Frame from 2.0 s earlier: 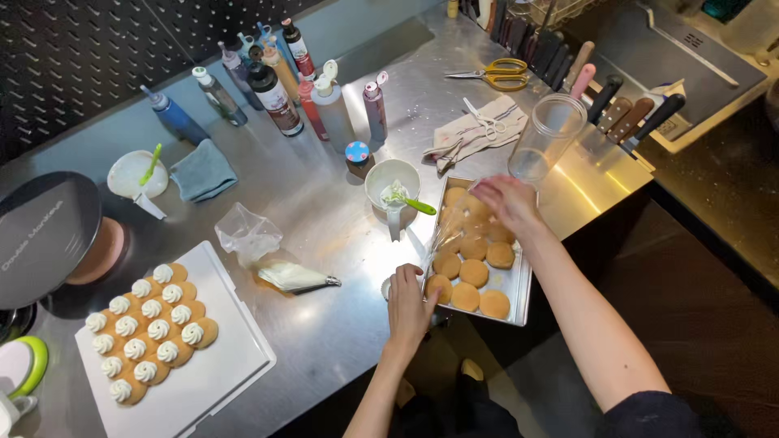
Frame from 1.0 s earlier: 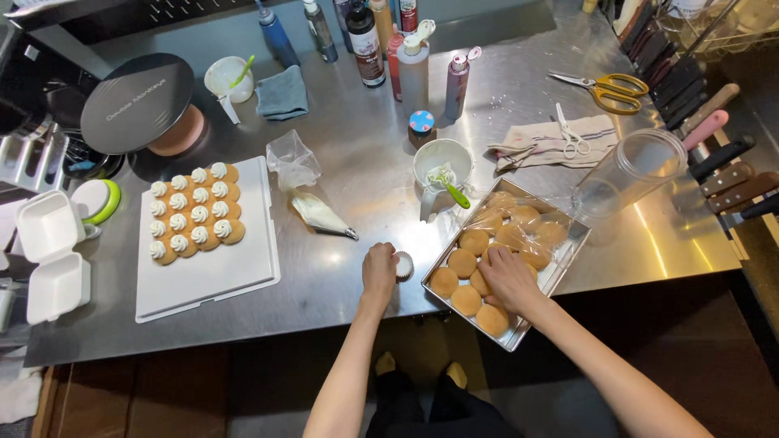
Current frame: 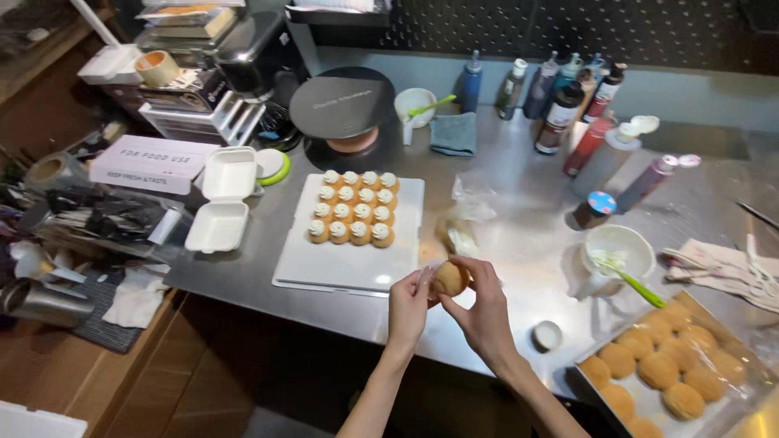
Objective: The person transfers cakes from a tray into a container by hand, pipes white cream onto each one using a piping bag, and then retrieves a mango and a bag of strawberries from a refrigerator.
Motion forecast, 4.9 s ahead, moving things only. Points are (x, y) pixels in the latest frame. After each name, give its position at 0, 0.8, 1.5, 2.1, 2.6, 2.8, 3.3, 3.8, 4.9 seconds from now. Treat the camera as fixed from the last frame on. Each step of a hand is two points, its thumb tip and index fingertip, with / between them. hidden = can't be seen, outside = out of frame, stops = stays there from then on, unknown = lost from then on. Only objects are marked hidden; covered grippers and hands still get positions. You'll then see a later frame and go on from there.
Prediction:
white clamshell container: (224, 201) (224, 201) (224, 201) (224, 201) (227, 218) (225, 222) (424, 274) (491, 263) (489, 278)
round golden cake: (450, 279) (219, 249) (225, 233) (208, 220) (218, 233) (220, 240) (412, 295) (493, 290) hidden
white paper liner: (431, 280) (223, 257) (228, 239) (208, 226) (216, 239) (218, 246) (406, 303) (489, 297) hidden
left hand: (431, 268)/(444, 273) (205, 251)/(227, 252) (226, 260)/(215, 255) (136, 310)/(135, 301) (217, 212)/(222, 231) (202, 222)/(203, 227) (397, 249)/(398, 250) (464, 235)/(459, 236) (515, 295)/(520, 291)
right hand: (440, 294)/(452, 258) (213, 267)/(214, 242) (226, 242)/(223, 224) (254, 231)/(262, 224) (266, 245)/(266, 232) (263, 251)/(264, 237) (450, 341)/(457, 329) (539, 355)/(538, 344) (591, 362)/(597, 357)

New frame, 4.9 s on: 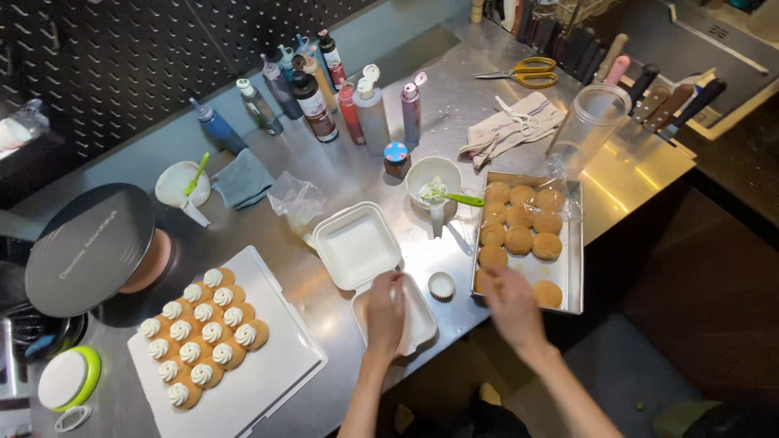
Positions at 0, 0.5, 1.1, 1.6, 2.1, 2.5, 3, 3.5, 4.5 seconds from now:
round golden cake: (484, 282) (484, 282) (480, 284) (455, 278) (413, 319) (405, 324) (397, 294) stops
white paper liner: hidden hidden (432, 270) (435, 294) (409, 329) (403, 330) hidden hidden hidden
left hand: (401, 281)/(402, 273) (430, 270)/(427, 268) (423, 269)/(418, 269) (432, 288)/(430, 285) (394, 313)/(411, 319) (412, 318)/(407, 319) (383, 321)/(374, 298) (438, 275)/(439, 266) (420, 265)/(413, 262)
right hand: (486, 278)/(486, 270) (546, 295)/(519, 272) (488, 301)/(479, 271) (457, 286)/(456, 261) (420, 338)/(407, 304) (416, 341)/(400, 309) (413, 309)/(388, 293) (524, 253)/(526, 253) (511, 254)/(518, 224)

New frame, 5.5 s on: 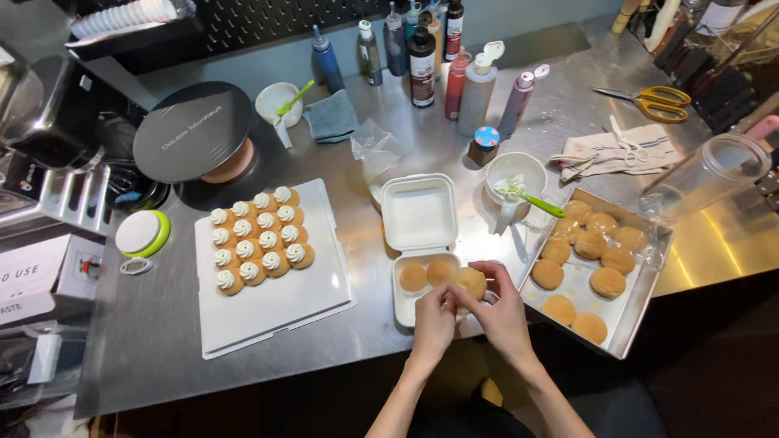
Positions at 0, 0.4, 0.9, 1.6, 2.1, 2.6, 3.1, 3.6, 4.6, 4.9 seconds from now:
round golden cake: (470, 283) (423, 305) (419, 321) (418, 303) stops
round golden cake: (607, 282) (607, 282) (607, 282) (607, 282) (607, 282) (607, 282) (607, 282) (603, 279) (449, 297) (444, 327)
white paper liner: (460, 299) (421, 308) (416, 321) (418, 310) hidden hidden hidden hidden hidden hidden
white paper liner: hidden hidden hidden hidden hidden hidden (492, 269) (500, 258) (441, 293) (443, 324)
left hand: (453, 293)/(461, 300) (406, 289)/(421, 286) (424, 314)/(412, 307) (406, 296)/(407, 292) (467, 277)/(468, 274) (489, 269)/(486, 268) (480, 258)/(483, 255) (491, 251)/(489, 247) (434, 286)/(446, 301) (454, 323)/(447, 324)
right hand: (455, 288)/(469, 268) (417, 326)/(424, 280) (415, 337)/(419, 308) (421, 312)/(429, 290) (527, 270)/(525, 268) (634, 276)/(654, 266) (638, 282)/(643, 281) (586, 285)/(619, 258) (441, 311)/(450, 280) (443, 357)/(440, 305)

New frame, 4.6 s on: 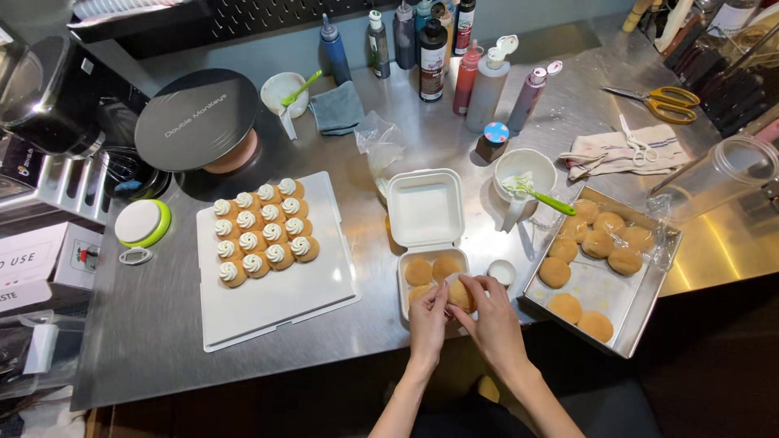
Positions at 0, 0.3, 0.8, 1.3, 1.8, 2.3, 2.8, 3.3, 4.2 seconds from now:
clear plastic wrap: (618, 231) (618, 231) (618, 231) (618, 231) (618, 231) (617, 233) (610, 231) (593, 276) (582, 274)
round golden cake: (460, 293) (454, 324) (448, 296) (445, 298) (449, 299) stops
white paper liner: (452, 290) (452, 321) (448, 305) (446, 306) hidden hidden hidden hidden hidden
left hand: (445, 283)/(457, 298) (464, 320)/(457, 321) (431, 311)/(430, 294) (432, 308)/(431, 292) (447, 311)/(438, 289) (584, 258)/(587, 256) (583, 221)/(614, 188) (515, 283)/(526, 279) (496, 287)/(505, 298)
right hand: (451, 308)/(461, 276) (452, 354)/(449, 302) (453, 312)/(448, 284) (449, 308)/(442, 291) (440, 285)/(435, 263) (685, 245)/(678, 243) (647, 224)/(648, 221) (636, 355)/(637, 351) (620, 349)/(613, 351)

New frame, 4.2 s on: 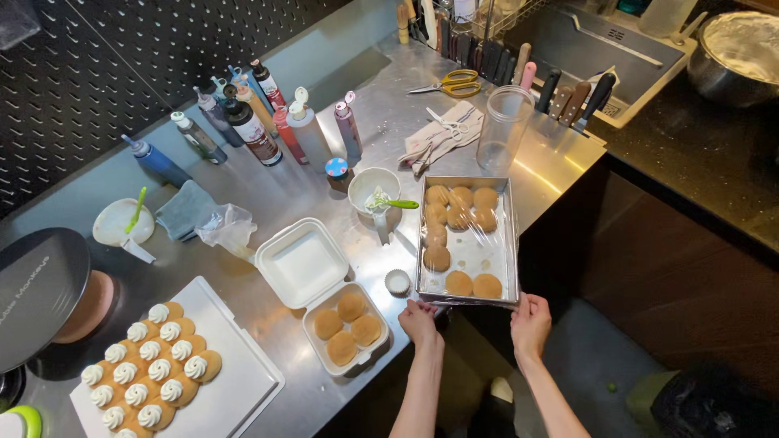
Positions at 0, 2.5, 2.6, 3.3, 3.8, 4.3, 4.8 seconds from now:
metal tray of cakes: (467, 240) (385, 372) (376, 358) hidden hidden hidden hidden
clear plastic wrap: (467, 249) (384, 376) (376, 361) hidden hidden hidden hidden
stack of white paper liners: (397, 282) (397, 282) (397, 282) (397, 282) (395, 287) (100, 314) outside
right hand: (523, 294)/(520, 298) (418, 422)/(424, 390) (392, 374)/(390, 365) (464, 327)/(482, 341) (396, 309)/(395, 289) (134, 316)/(130, 311) outside

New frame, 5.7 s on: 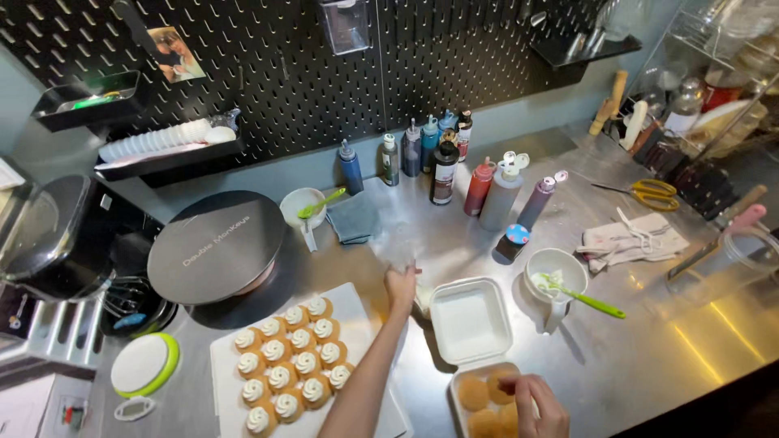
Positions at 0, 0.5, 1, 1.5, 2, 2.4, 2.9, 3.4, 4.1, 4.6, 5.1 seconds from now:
piping bag of white cream: (411, 277) (476, 250) (494, 353) (566, 390) (550, 378) (524, 367) (520, 379) (513, 376) (509, 380) (510, 386) (516, 389)
left hand: (414, 261)/(410, 266) (492, 214)/(446, 201) (462, 177)/(462, 206) (571, 414)/(569, 360) (457, 413)/(459, 424) (441, 394)/(447, 399) (500, 392)/(510, 388) (493, 385)/(510, 379) (491, 394)/(503, 393) (493, 405)/(503, 398) (500, 406)/(510, 400)
right hand: (522, 377)/(502, 386) (425, 253)/(429, 238) (480, 319)/(462, 360) (561, 358)/(539, 341) (594, 364)/(580, 370) (565, 362)/(548, 366) (546, 369)/(527, 374) (538, 367)/(521, 374) (532, 368)/(510, 375) (533, 374)/(510, 384) (540, 375)/(519, 388)

